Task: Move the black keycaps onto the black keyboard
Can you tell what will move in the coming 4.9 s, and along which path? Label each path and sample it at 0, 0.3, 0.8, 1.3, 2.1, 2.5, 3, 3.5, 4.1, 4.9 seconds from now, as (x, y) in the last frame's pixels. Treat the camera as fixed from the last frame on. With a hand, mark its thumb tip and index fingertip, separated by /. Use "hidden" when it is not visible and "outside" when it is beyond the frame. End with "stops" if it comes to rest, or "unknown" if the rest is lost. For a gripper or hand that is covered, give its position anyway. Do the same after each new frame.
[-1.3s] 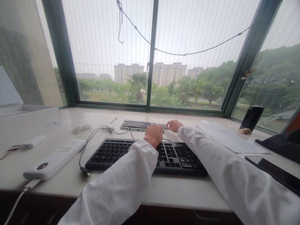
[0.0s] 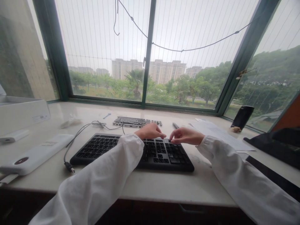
black keycap: (170, 141) (169, 149) (169, 151) (170, 151) (169, 151) (169, 150) (170, 151) (170, 151) hidden hidden
black keycap: hidden hidden hidden hidden hidden hidden (161, 125) (161, 125) (160, 124) (167, 143)
left hand: (167, 137)/(162, 138) (170, 146)/(164, 144) (171, 151)/(167, 148) (171, 151)/(167, 148) (172, 152)/(167, 148) (172, 153)/(168, 149) (153, 133)/(151, 132) (150, 129)/(151, 128) (151, 127)/(153, 127) (156, 131)/(156, 131)
right hand: (172, 142)/(170, 141) (172, 151)/(170, 151) (172, 154)/(171, 151) (173, 151)/(170, 151) (171, 152)/(171, 151) (170, 152)/(171, 150) (173, 136)/(175, 136) (163, 123)/(164, 123) (157, 123)/(159, 122) (169, 144)/(168, 145)

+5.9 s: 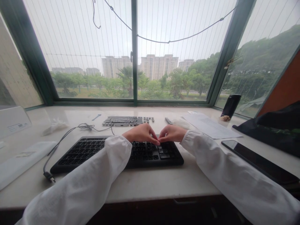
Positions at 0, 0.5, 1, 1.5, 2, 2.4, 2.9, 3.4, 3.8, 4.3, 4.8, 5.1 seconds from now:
left hand: (161, 145)/(157, 141) (159, 145)/(157, 141) (160, 143)/(157, 142) (159, 145)/(156, 143) (160, 143)/(156, 143) (160, 142)/(156, 143) (160, 143)/(157, 142) (160, 145)/(157, 142) (158, 134)/(155, 132) (143, 127)/(142, 127) (141, 124)/(139, 125) (141, 124)/(140, 125)
right hand: (158, 142)/(159, 142) (160, 144)/(159, 142) (160, 144)/(158, 144) (159, 143)/(159, 143) (160, 142)/(160, 142) (160, 142)/(160, 142) (161, 144)/(160, 142) (160, 145)/(161, 143) (161, 136)/(161, 135) (158, 134)/(158, 134) (155, 117)/(156, 117) (151, 117)/(151, 116)

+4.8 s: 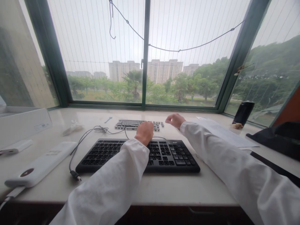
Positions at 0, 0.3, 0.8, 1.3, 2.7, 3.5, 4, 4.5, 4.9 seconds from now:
black keycap: (163, 126) (163, 126) (161, 123) (165, 126) (171, 144) stops
left hand: (153, 129)/(151, 129) (153, 128)/(152, 129) (153, 128)/(152, 129) (156, 127)/(153, 128) (170, 144)/(172, 145) (171, 146)/(169, 148) (171, 146)/(168, 149) (170, 146)/(166, 150) (170, 146)/(165, 150)
right hand: (166, 122)/(166, 122) (161, 122)/(161, 120) (159, 123)/(159, 122) (165, 127)/(165, 126) (172, 146)/(171, 145) stops

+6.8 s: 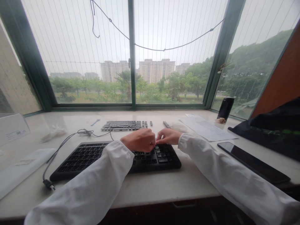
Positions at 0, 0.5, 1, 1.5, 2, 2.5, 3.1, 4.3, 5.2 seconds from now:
black keycap: (151, 124) (151, 124) (151, 124) (151, 124) (151, 124) (151, 119) (159, 135) (160, 141) (160, 142)
left hand: (154, 144)/(149, 148) (151, 133)/(150, 138) (141, 128)/(139, 132) (141, 129)/(140, 130) (140, 129)/(141, 129) (141, 128)/(140, 128) (152, 133)/(149, 137) (159, 142)/(159, 143) (159, 143)/(157, 144)
right hand: (156, 144)/(157, 143) (158, 135)/(159, 135) (157, 132)/(158, 132) (154, 120)/(156, 120) (151, 121)/(154, 122) (150, 119)/(152, 119) (159, 136)/(163, 138) (162, 143)/(159, 143) (162, 144)/(160, 143)

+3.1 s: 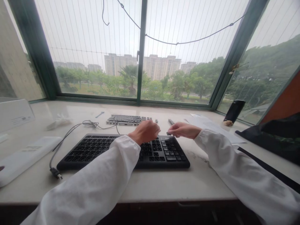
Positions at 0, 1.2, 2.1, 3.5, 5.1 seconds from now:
black keycap: (168, 133) (169, 139) (168, 140) stops
left hand: (160, 130)/(156, 134) (167, 140)/(166, 140) (167, 141)/(164, 142) (167, 144)/(163, 146) (158, 128)/(155, 132)
right hand: (168, 133)/(170, 136) (170, 141)/(166, 140) (169, 142)/(166, 141) (168, 142)/(167, 142) (168, 135)/(167, 136)

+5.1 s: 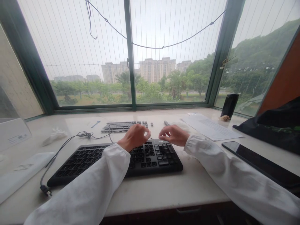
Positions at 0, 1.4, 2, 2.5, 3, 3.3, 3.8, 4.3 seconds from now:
black keycap: hidden (152, 118) (161, 139) (160, 145) stops
left hand: (150, 132)/(148, 136) (146, 128)/(144, 131) (150, 131)/(146, 135) (151, 131)/(145, 138) stops
right hand: (160, 138)/(160, 139) (151, 119)/(152, 120) (159, 139)/(161, 140) (160, 145)/(162, 146) (164, 150)/(162, 144) (161, 151)/(158, 148) (164, 149)/(161, 148) (164, 148)/(164, 148)

